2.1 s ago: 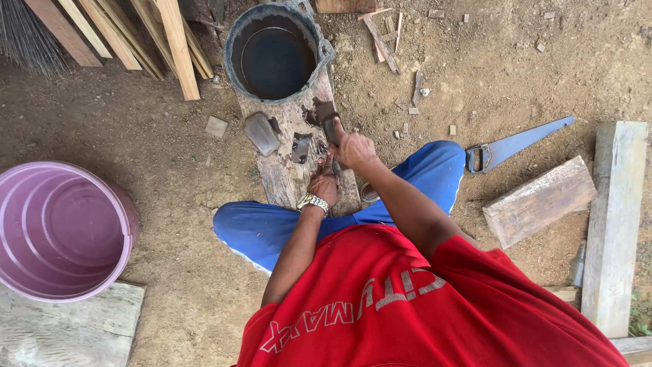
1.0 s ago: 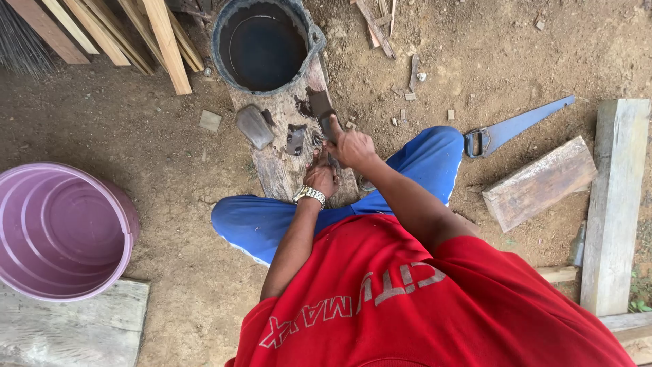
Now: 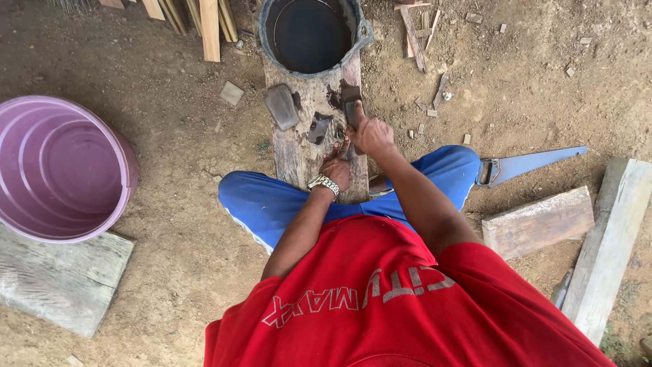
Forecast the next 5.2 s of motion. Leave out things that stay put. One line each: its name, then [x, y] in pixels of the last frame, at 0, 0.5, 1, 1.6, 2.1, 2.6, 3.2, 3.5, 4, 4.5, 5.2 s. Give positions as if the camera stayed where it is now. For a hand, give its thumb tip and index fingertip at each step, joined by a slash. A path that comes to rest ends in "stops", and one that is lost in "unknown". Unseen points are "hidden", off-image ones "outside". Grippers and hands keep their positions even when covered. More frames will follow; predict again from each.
small grey whetstone: [352, 114] [354, 114] [354, 114] [357, 124] [356, 119] [353, 121] [365, 96] [366, 108] [356, 110] [346, 116] [348, 115]
short metal chip breaker plate: [319, 128] [319, 128] [319, 128] [319, 128] [319, 128] [319, 128] [319, 128] [319, 128] [325, 129] [315, 145] [320, 157]
left hand: [349, 177]/[348, 171] [352, 177]/[350, 171] [351, 177]/[350, 168] [352, 176]/[351, 168] [352, 175]/[350, 170] [352, 176]/[351, 170] [350, 175]/[350, 170] [343, 162]/[346, 146] [329, 142]/[314, 127] [322, 159]/[303, 142] [303, 164]/[289, 151]
right hand: [348, 128]/[362, 99] [351, 126]/[363, 98] [350, 126]/[362, 99] [352, 138]/[366, 110] [351, 133]/[365, 105] [348, 135]/[362, 106] [362, 113]/[377, 101] [355, 120]/[376, 112] [345, 127]/[371, 112] [340, 131]/[361, 115] [340, 132]/[363, 120]

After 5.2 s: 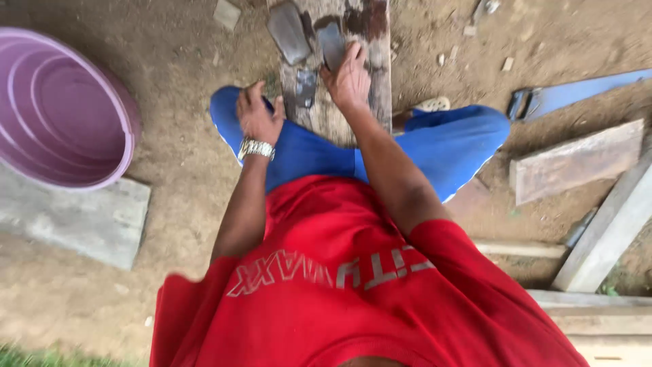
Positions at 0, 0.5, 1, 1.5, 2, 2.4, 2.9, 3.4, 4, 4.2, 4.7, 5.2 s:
small grey whetstone: [332, 46] [338, 59] [336, 87] [334, 75] [331, 85] [327, 81] [323, 80] [316, 72] [318, 56] [318, 47] [324, 47] [324, 46]
long dark flat plane blade: [329, 49] [309, 51] stops
left hand: [281, 106]/[264, 90] [252, 124]/[233, 112] [238, 107]/[218, 91] [250, 118]/[240, 109] [285, 109]/[282, 97] [314, 123]/[314, 109] [307, 117]/[317, 99] [306, 112]/[313, 81] [305, 116]/[315, 92] [308, 111]/[316, 105] [308, 115]/[319, 102] [308, 114]/[316, 90]
right hand: [322, 68]/[350, 53] [324, 78]/[353, 62] [334, 101]/[351, 65] [327, 93]/[342, 59] [322, 105]/[341, 67] [321, 101]/[334, 65] [315, 97]/[331, 63] [310, 91]/[323, 56] [312, 73]/[327, 41] [310, 66]/[326, 33] [316, 64]/[331, 32] [317, 64]/[332, 31]

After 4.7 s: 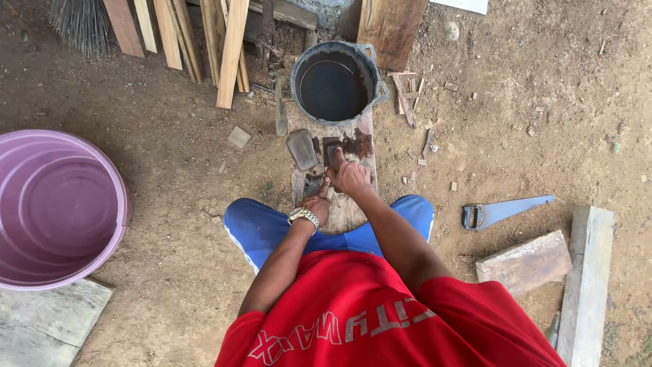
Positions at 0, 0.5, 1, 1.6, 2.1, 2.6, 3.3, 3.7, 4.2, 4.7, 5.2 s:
small grey whetstone: [335, 158] [336, 157] [334, 156] [336, 157] [333, 155] [334, 162] [332, 182] [333, 164] [334, 160] [334, 157] [333, 155]
left hand: [319, 211]/[327, 200] [318, 210]/[324, 190] [316, 208]/[325, 182] [317, 208]/[325, 182] [318, 207]/[325, 186] [317, 213]/[323, 181] [314, 215]/[322, 182] [316, 211]/[323, 206] [316, 211]/[324, 200] [316, 206]/[325, 181] [316, 207]/[325, 188]
right hand: [328, 170]/[341, 147] [329, 170]/[342, 147] [327, 169]/[339, 146] [328, 170]/[341, 146] [325, 166]/[337, 142] [326, 171]/[339, 149] [326, 196]/[339, 170] [326, 175]/[340, 152] [327, 171]/[341, 148] stops

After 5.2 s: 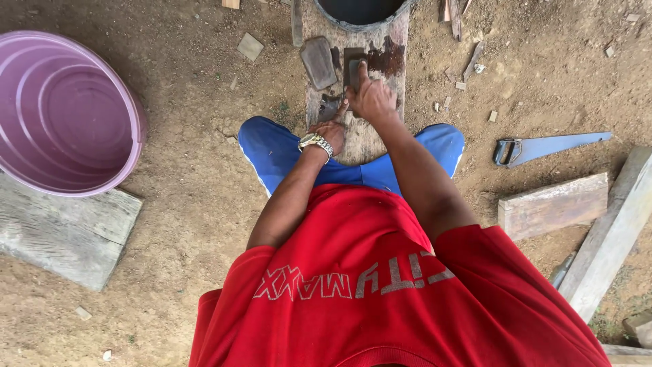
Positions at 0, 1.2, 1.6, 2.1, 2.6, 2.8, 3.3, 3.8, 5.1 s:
small grey whetstone: [358, 74] [355, 109] [355, 96] [354, 94] [352, 92] [353, 85] [353, 89] [354, 85] [352, 95]
left hand: [334, 136]/[344, 115] [330, 141]/[342, 130] [331, 142]/[338, 134] [331, 142]/[340, 133] [333, 141]/[343, 131] [333, 137]/[340, 114] [333, 139]/[340, 101] [333, 138]/[343, 117] [334, 140]/[338, 135]
right hand: [348, 88]/[367, 61] [347, 124]/[364, 94] [345, 110]/[365, 82] [345, 109]/[363, 79] [344, 102]/[361, 77] [345, 99]/[362, 73] [347, 103]/[365, 76] [344, 100]/[363, 72] [343, 110]/[361, 78]

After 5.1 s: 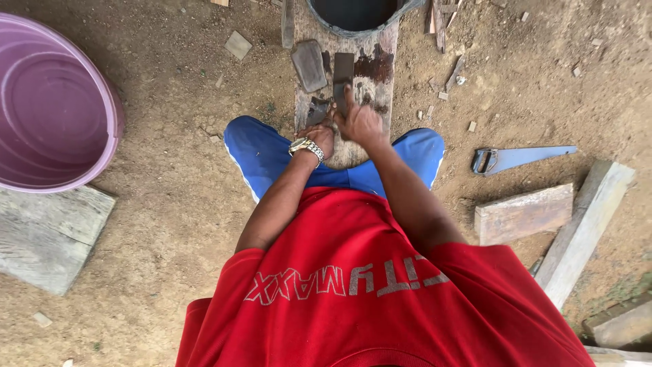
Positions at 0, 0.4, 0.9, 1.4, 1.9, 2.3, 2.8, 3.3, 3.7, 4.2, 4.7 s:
small grey whetstone: [342, 99] [345, 83] [351, 80] [353, 84] [354, 87] [355, 89] [355, 91] [354, 94] [351, 109] stops
left hand: [324, 142]/[328, 138] [326, 141]/[327, 139] [328, 142]/[335, 114] [330, 144]/[337, 111] [328, 146]/[336, 115] [330, 146]/[337, 109] stops
right hand: [334, 113]/[352, 83] [336, 97]/[353, 65] [341, 94]/[358, 62] [344, 98]/[360, 67] [345, 100]/[362, 70] [345, 102]/[364, 73] [346, 104]/[363, 76] [345, 106]/[361, 78] [344, 125]/[359, 95] stops

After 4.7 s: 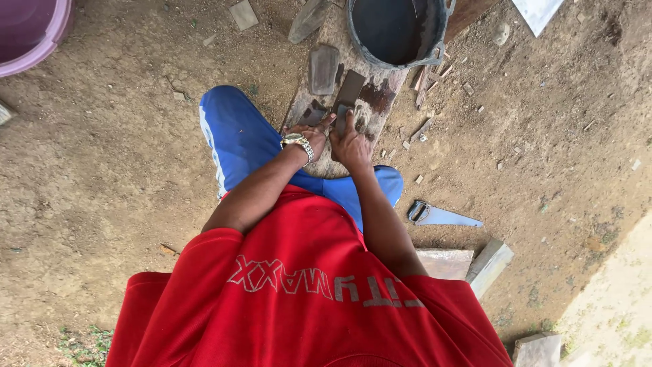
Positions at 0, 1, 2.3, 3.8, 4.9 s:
small grey whetstone: [343, 119] [346, 117] [353, 99] stops
right hand: [333, 130]/[354, 108] [334, 128]/[355, 107] [340, 107]/[363, 87] stops

